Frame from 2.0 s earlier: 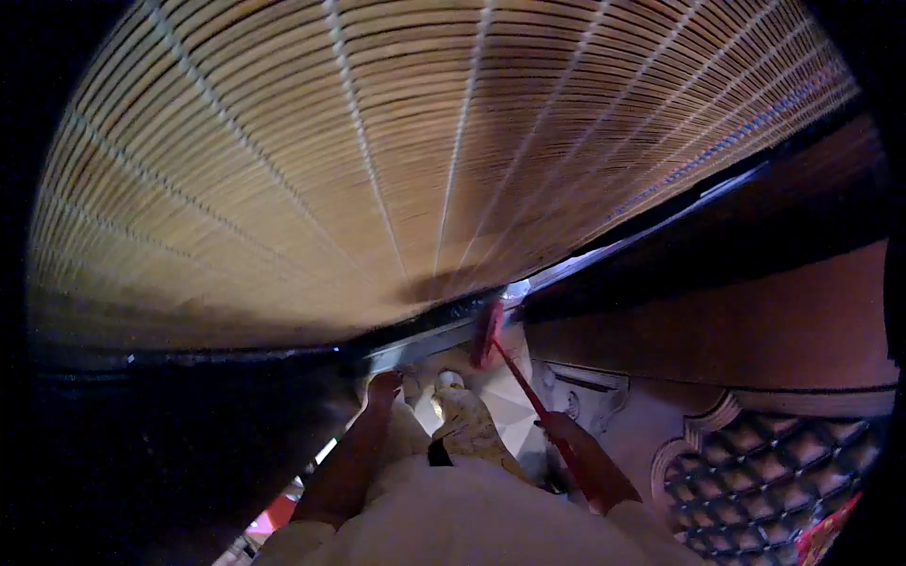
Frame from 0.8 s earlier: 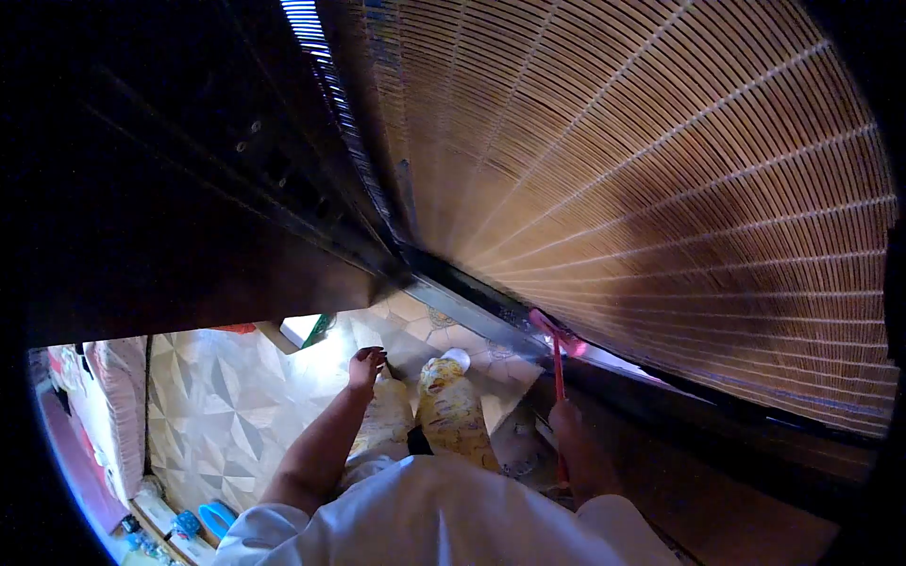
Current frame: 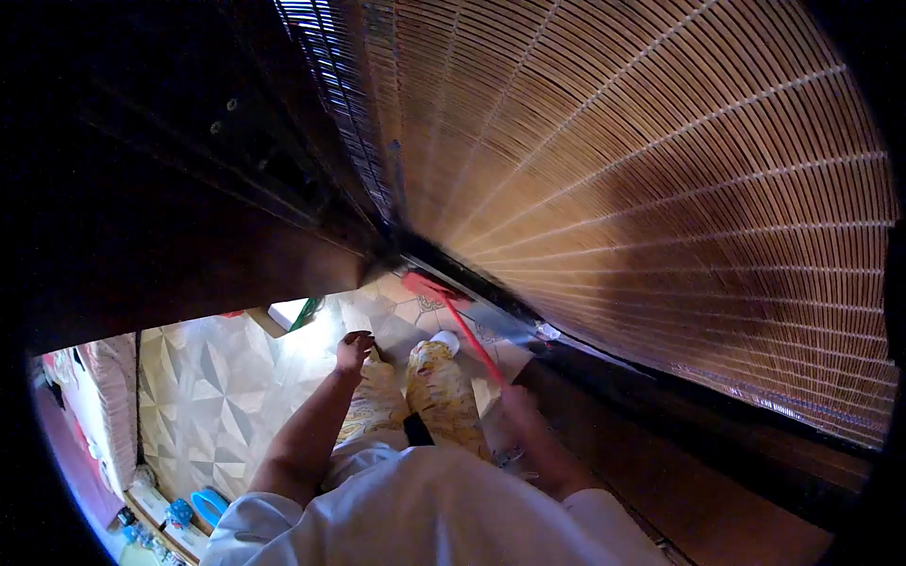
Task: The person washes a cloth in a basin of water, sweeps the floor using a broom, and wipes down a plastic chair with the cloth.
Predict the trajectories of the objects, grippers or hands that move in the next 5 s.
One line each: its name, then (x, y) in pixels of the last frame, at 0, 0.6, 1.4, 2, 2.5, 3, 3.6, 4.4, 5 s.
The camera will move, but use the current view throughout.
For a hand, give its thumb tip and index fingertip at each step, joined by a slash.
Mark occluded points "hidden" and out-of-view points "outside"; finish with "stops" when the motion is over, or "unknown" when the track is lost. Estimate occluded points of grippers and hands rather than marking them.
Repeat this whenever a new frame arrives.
red broom: (474, 342) (563, 361) (491, 424) (543, 354) (526, 402) (553, 387) (533, 403) (531, 405) (517, 377)
left hand: (362, 334)/(369, 333) (375, 325)/(382, 322) (390, 305)/(398, 305) (485, 290)/(486, 285) (528, 310)/(526, 308) (504, 285)/(501, 285) (500, 292)/(496, 292) (489, 291)/(488, 296) (484, 286)/(482, 289)
right hand: (505, 393)/(506, 392) (586, 396)/(588, 397) (490, 432)/(486, 437) (520, 346)/(516, 349) (499, 412)/(494, 414) (536, 384)/(532, 387) (503, 411)/(500, 411) (511, 418)/(505, 416) (503, 394)/(497, 394)

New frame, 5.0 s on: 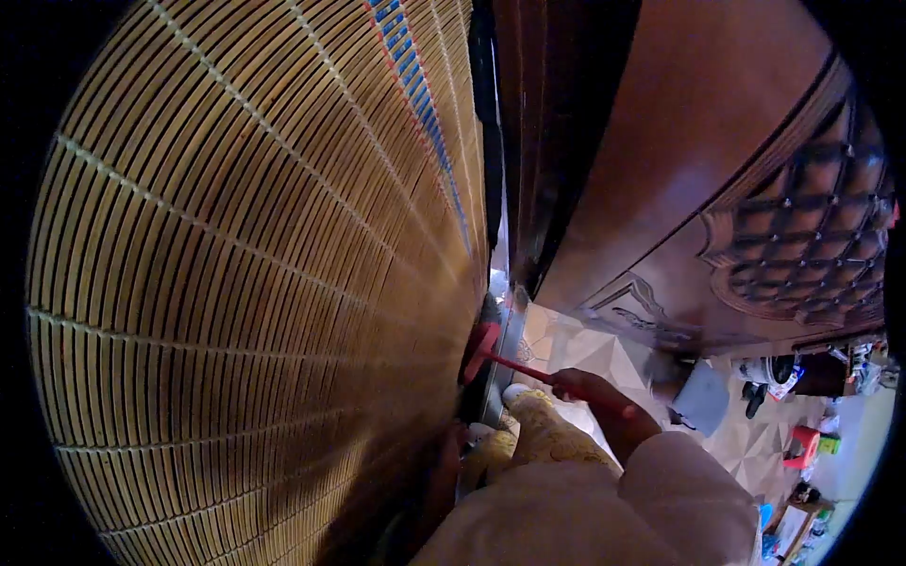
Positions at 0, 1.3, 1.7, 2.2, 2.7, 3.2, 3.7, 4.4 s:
red broom: (531, 372) (556, 366) (546, 371) (539, 361) (539, 402) (545, 487) (509, 437) (619, 498)
left hand: (458, 423)/(462, 420) (465, 421)/(470, 418) (464, 420)/(469, 416) (461, 434)/(466, 427) (499, 524)/(497, 516) (575, 543)/(573, 539) (562, 545)/(558, 541) (630, 499)/(613, 488)
right hand: (547, 383)/(549, 386) (568, 381)/(568, 387) (574, 384)/(572, 386) (548, 373)/(550, 379) (570, 391)/(566, 389) (558, 475)/(553, 473) (526, 432)/(524, 429) (629, 502)/(625, 503)

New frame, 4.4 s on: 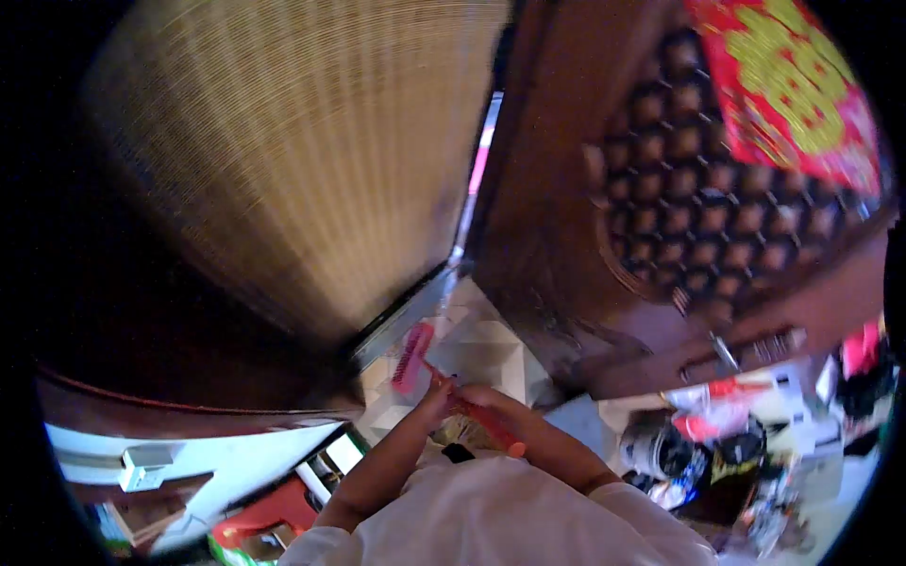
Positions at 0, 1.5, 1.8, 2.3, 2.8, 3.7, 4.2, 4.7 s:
red broom: (446, 385) (441, 516) (432, 528) (445, 562) (447, 555) outside (433, 560) outside
dark brown door with quilted panel: (694, 198) (725, 296) (742, 412) (744, 425) (730, 403) (697, 345) (665, 324) (629, 344)
left hand: (456, 384)/(446, 380) (445, 519)/(447, 512) (436, 529)/(436, 523) (448, 564)/(448, 556) (451, 557)/(457, 551) outside/(443, 561) (436, 559)/(438, 552) outside/(437, 557)
right hand: (453, 396)/(450, 400) (640, 426)/(681, 389) (608, 561)/(630, 542) (744, 509)/(767, 474) (718, 470)/(720, 442) (719, 462)/(725, 430) (717, 453)/(716, 423) (678, 503)/(683, 472)

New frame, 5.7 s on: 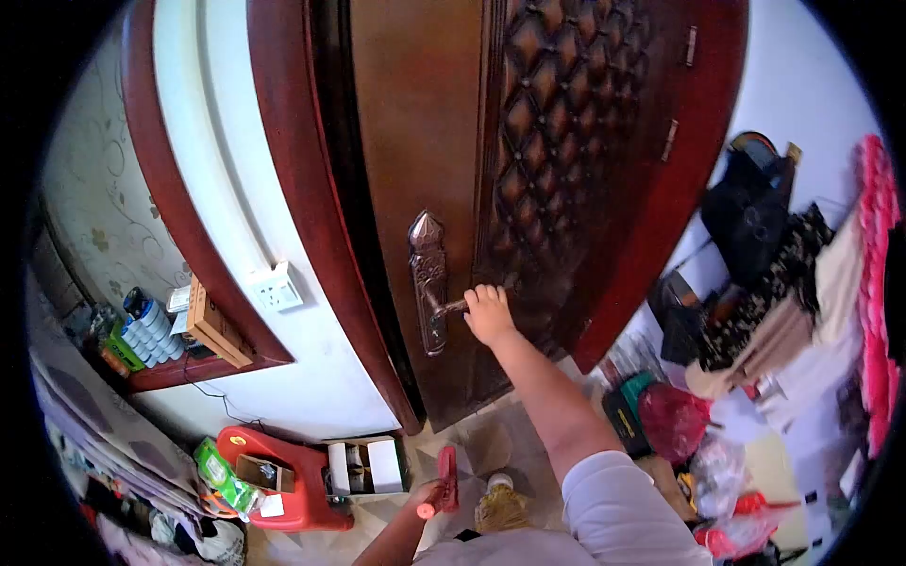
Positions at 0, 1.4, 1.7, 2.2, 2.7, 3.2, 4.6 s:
red broom: (440, 488) (484, 425) (525, 420) (590, 386) (612, 372) (623, 351) (607, 355)
dark brown door with quilted panel: (531, 170) (506, 191) stops
left hand: (443, 480)/(450, 482) (500, 396)/(504, 397) (538, 407)/(540, 410) (608, 363)/(610, 369) (647, 334)/(648, 343) (646, 319)/(649, 329) (642, 324)/(644, 329)
right hand: (470, 312)/(471, 296) (520, 412)/(514, 384) (549, 405)/(555, 392) (628, 360)/(631, 356) (675, 365)/(678, 360) (686, 431)/(680, 435) (657, 454)/(648, 458)

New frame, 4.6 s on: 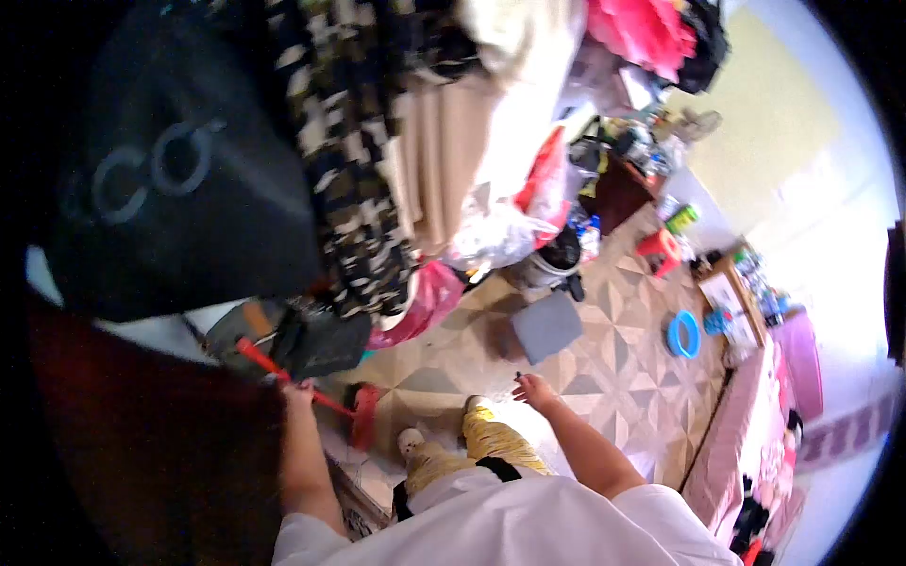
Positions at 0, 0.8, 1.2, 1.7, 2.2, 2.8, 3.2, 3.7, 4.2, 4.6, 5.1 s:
red broom: (311, 395) (297, 407) stops
left hand: (281, 376)/(289, 372) (424, 371)/(426, 373) (635, 354)/(632, 355) (649, 327)/(646, 329) (660, 273)/(660, 276) (690, 280)/(687, 280) (685, 263)/(683, 262) (710, 243)/(710, 244) (721, 237)/(720, 237) (719, 228)/(718, 229) (730, 239)/(729, 240)
right hand: (519, 377)/(516, 382) (615, 384)/(607, 387) (676, 419)/(672, 420) (808, 343)/(819, 345) (807, 278)/(811, 273) (716, 287)/(714, 288) (717, 276)/(714, 276) (735, 288)/(733, 288) (740, 284)/(739, 285) (739, 289)/(738, 290) (743, 299)/(744, 304)

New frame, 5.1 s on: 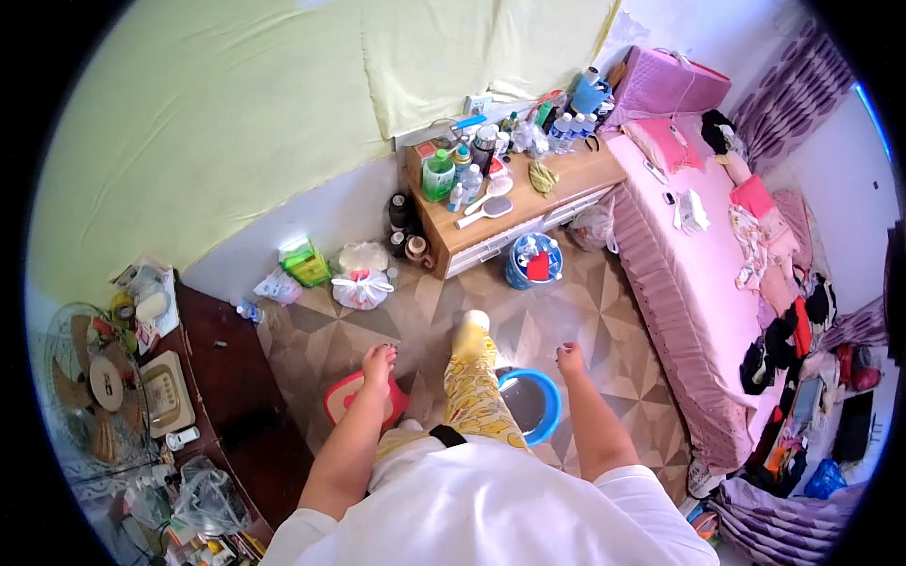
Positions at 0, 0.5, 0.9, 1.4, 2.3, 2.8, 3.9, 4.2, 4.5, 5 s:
yellow-green cloth: (542, 177) (542, 177) (541, 188) (556, 221) (577, 441) outside (553, 523) (547, 532) (529, 563) outside
left hand: (386, 346)/(388, 346) (448, 254)/(449, 254) (459, 242)/(459, 243) (522, 233)/(517, 214) (580, 410)/(581, 414) (574, 560)/(571, 564) (583, 479)/(580, 485) (583, 491)/(579, 496) (571, 541)/(562, 544) outside
right hand: (556, 348)/(564, 343) (556, 211)/(566, 202) (530, 202)/(537, 194) (572, 228)/(572, 219) (585, 474)/(576, 478) outside outside outside outside outside

